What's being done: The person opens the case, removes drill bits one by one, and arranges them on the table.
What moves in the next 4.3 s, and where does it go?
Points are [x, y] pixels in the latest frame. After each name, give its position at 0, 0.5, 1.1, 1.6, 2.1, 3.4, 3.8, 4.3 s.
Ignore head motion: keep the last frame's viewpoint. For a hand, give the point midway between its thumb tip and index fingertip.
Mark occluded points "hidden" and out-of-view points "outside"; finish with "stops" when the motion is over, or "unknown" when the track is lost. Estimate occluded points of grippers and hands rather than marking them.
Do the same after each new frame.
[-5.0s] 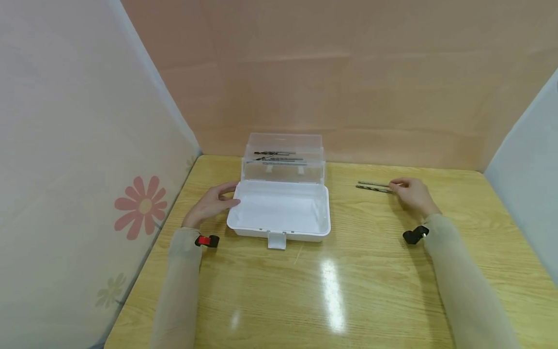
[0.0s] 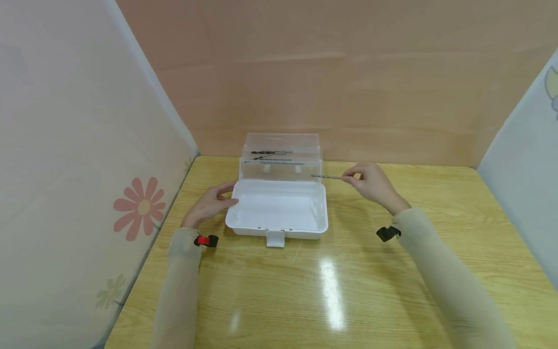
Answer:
thin silver drill bit: [329, 176] [347, 188] [365, 194] stops
right hand: [349, 179] [368, 190] [385, 196] [388, 195] [388, 194] [388, 193] [385, 181] [348, 159]

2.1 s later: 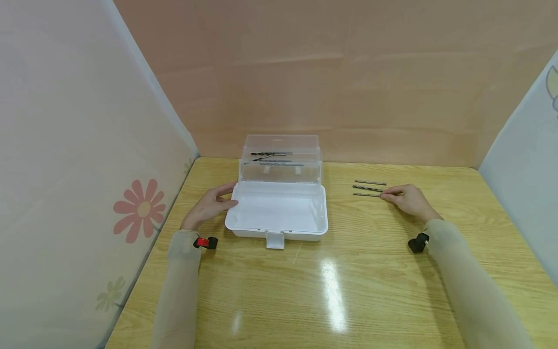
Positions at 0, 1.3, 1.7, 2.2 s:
right hand: [388, 194] [389, 194] [385, 182] [347, 159]

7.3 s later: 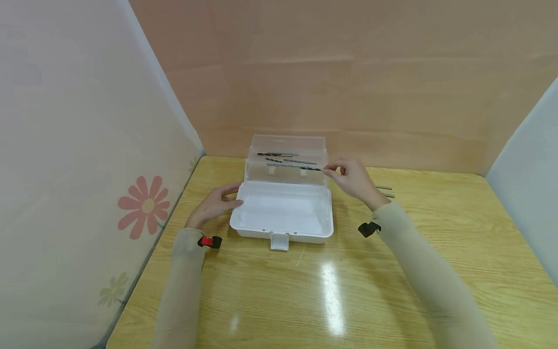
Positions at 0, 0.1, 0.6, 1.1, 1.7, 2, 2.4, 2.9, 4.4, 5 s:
dark twist drill bit: [314, 170] [317, 172] [335, 186] [354, 197] [369, 205] [373, 205] [375, 204] [374, 204] [374, 205] hidden
right hand: [329, 172] [332, 175] [350, 189] [369, 200] [383, 207] [387, 207] [389, 206] [389, 206] [378, 173] [320, 155]

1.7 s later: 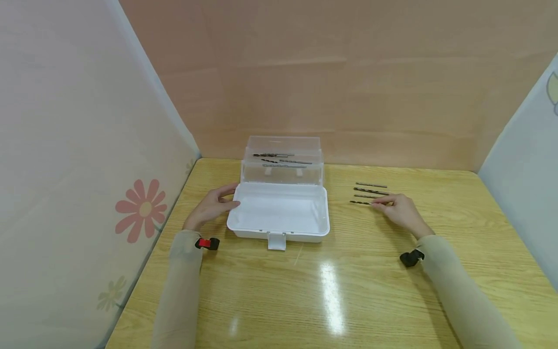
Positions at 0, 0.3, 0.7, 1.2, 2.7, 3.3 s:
right hand: [378, 205] [382, 204] [383, 204] [384, 204] [372, 171] [315, 155]

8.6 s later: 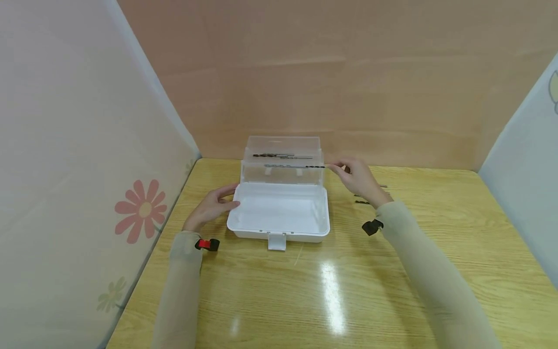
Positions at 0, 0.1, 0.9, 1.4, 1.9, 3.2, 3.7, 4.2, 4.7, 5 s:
short dark twist drill bit: [319, 167] [322, 170] [355, 197] [370, 208] [370, 208] [371, 210] [371, 210] [371, 210] hidden hidden
right hand: [334, 167] [337, 170] [371, 199] [385, 208] [386, 210] [385, 206] [383, 191] [357, 174] [323, 159] [312, 154]

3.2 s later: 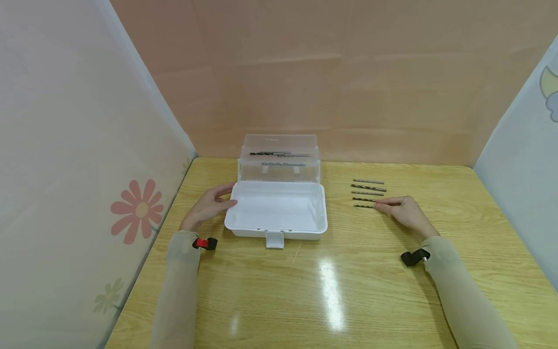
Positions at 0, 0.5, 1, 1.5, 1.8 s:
right hand: [382, 203] [380, 188] [354, 171] [320, 157] [309, 152]

